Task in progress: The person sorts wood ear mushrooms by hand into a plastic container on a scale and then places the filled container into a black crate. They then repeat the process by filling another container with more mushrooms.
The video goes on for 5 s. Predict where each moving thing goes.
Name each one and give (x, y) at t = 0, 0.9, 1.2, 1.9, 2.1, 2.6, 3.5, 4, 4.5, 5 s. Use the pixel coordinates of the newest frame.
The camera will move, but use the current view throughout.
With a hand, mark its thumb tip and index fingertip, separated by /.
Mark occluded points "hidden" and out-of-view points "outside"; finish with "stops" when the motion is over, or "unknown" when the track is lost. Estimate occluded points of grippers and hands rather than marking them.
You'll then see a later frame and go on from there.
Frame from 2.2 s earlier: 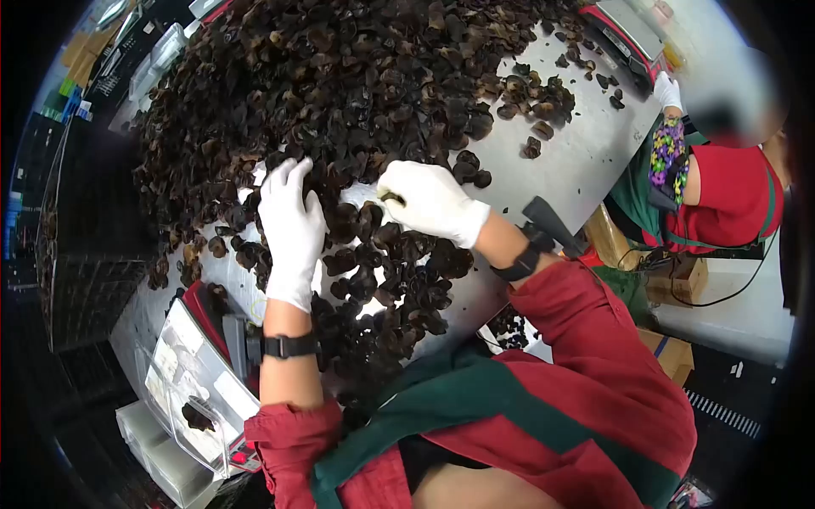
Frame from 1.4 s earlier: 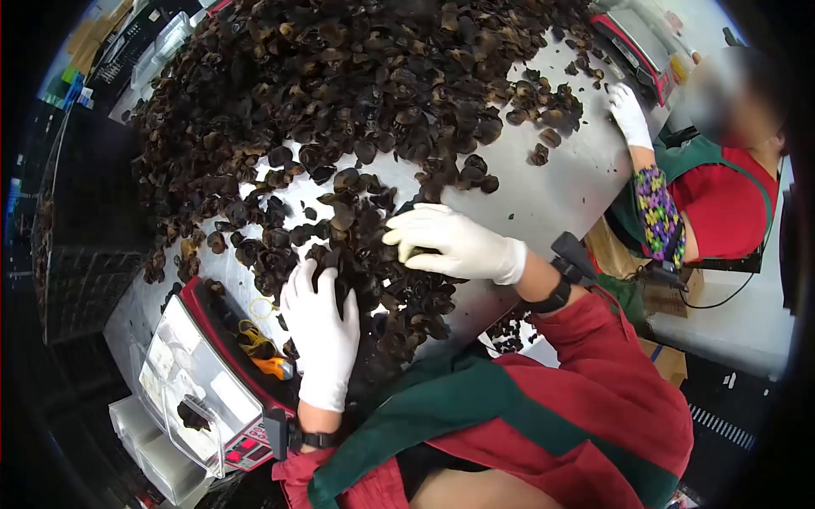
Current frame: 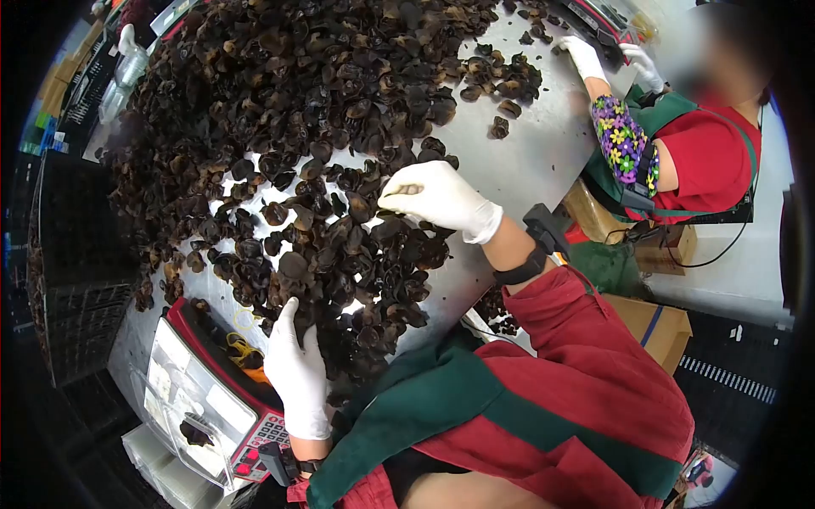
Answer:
left hand: (307, 325)/(293, 301) (297, 331)/(291, 306) (293, 334)/(281, 309) (314, 326)/(328, 324) (326, 327)/(329, 314) (310, 318)/(287, 283) (324, 312)/(315, 282) stops
right hand: (385, 202)/(388, 204) (445, 190)/(438, 170) (411, 175)/(403, 152) (368, 250)/(368, 249) (374, 230)/(366, 226) (304, 250)/(299, 244) (300, 166)/(292, 153) (290, 170)/(271, 140) (244, 206)/(240, 200) (367, 209)/(353, 197)

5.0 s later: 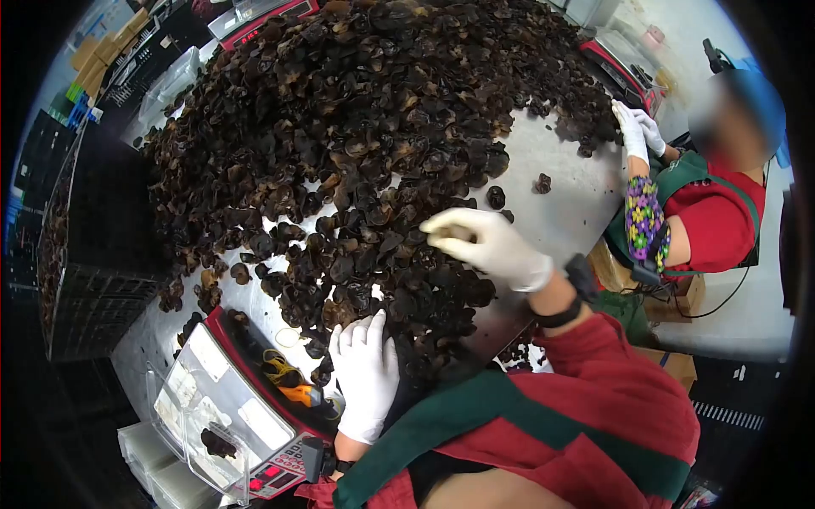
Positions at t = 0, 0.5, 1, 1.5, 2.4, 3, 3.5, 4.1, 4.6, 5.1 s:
right hand: (441, 247)/(428, 235) (524, 292)/(531, 288) (329, 186)/(322, 180) (396, 130)/(381, 137) (312, 142)/(280, 142) (347, 173)/(310, 171) (433, 178)/(413, 176) (570, 291)/(565, 284) (344, 206)/(325, 174) (393, 219)/(383, 196)

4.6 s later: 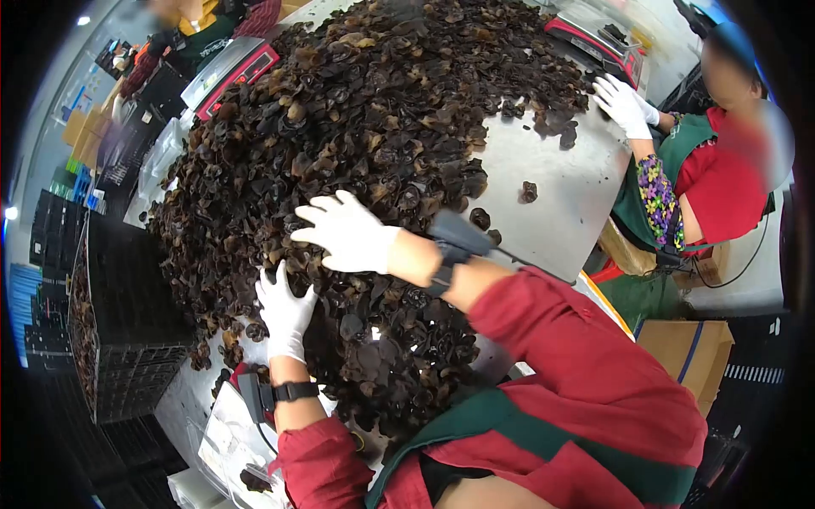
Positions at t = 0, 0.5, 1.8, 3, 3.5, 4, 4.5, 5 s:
light brown mushroom piece: hidden hidden hidden (590, 228) (590, 228) (590, 228) (601, 252) hidden
dark mushroom piece: hidden hidden hidden (541, 195) (614, 291) hidden hidden hidden
left hand: (313, 288)/(280, 261) (361, 310)/(333, 275) (368, 346)/(366, 332) (367, 382)/(347, 348) (375, 385)/(354, 351) unknown
right hand: (328, 262)/(305, 235) (373, 267)/(362, 246) (454, 131)/(452, 118) (548, 202)/(535, 175) (601, 298)/(590, 287) (592, 288)/(588, 283) (593, 259)/(593, 252) (461, 289)/(453, 276)

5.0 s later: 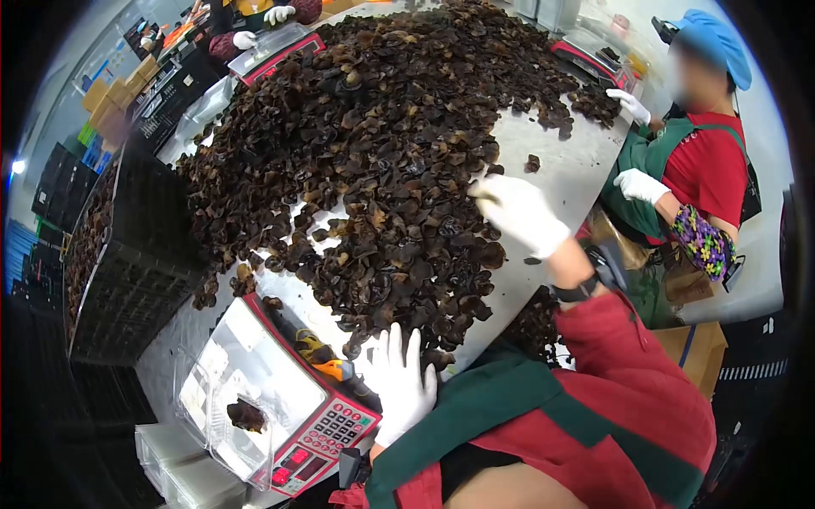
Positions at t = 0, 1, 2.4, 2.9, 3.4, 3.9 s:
left hand: (428, 369)/(414, 331) (427, 366)/(414, 332) (405, 307)/(390, 271) (383, 300)/(378, 292) (373, 320)/(358, 292) (377, 324)/(381, 296)
right hand: (484, 206)/(477, 197) (581, 277)/(564, 269) (519, 213)/(520, 225) (516, 246)/(515, 238) (397, 208)/(388, 202) (542, 263)/(539, 250)

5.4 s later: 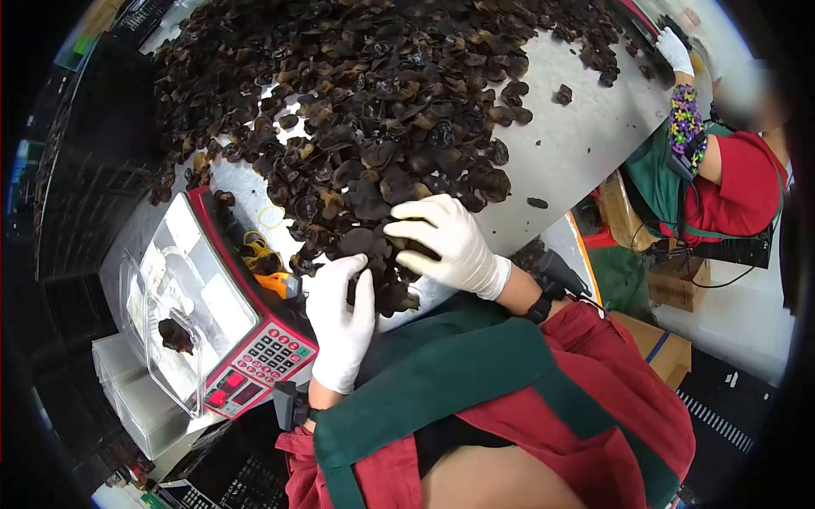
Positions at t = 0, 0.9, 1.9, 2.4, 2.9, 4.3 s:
handful of dark wood ear mushrooms: (388, 229) (392, 240) (380, 202) (402, 203) (350, 219) (228, 275)
left hand: (360, 273)/(361, 262) (504, 284)/(528, 241) (312, 286)/(312, 279) (397, 256)/(397, 230) (298, 237)/(298, 214) (201, 374)/(204, 370)
right hand: (405, 262)/(393, 232) (416, 286)/(396, 246) (379, 180)/(367, 175) (395, 165)/(376, 159) (345, 165)/(334, 178) (191, 252)/(195, 258)

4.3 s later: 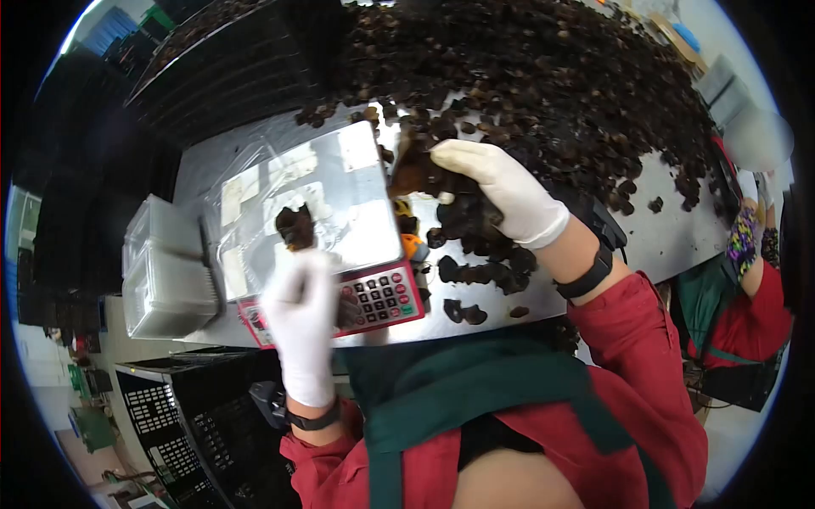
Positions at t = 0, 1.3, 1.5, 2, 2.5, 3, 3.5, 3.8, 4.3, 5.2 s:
clear plastic clamshell container: (288, 229) (260, 258) (259, 261) (293, 234) (293, 234) (293, 234) (293, 234) (293, 234) (288, 242) (299, 222)
handful of dark wood ear mushrooms: (448, 191) (254, 261) (254, 266) (302, 235) (302, 235) (302, 235) (302, 235) (302, 235) hidden hidden
handful of dark wood ear mushrooms: hidden hidden hidden (486, 259) (481, 268) (477, 246) (482, 209) (441, 190) (276, 239) (284, 224)
left hand: (328, 267)/(330, 267) (222, 263)/(221, 259) (232, 261)/(228, 256) (252, 268)/(237, 243) (446, 341)/(466, 314) (462, 332)/(478, 305) (458, 324)/(478, 300) (296, 267)/(287, 239) (241, 253)/(222, 213) (199, 208)/(191, 200)
right hand: (433, 154)/(420, 163) (252, 228)/(225, 220) (245, 248)/(224, 231) (503, 247)/(503, 206) (466, 301)/(454, 266) (469, 246)/(469, 235) (501, 167)/(476, 168) (445, 139)/(413, 153) (239, 241)/(232, 226) (418, 199)/(412, 201)

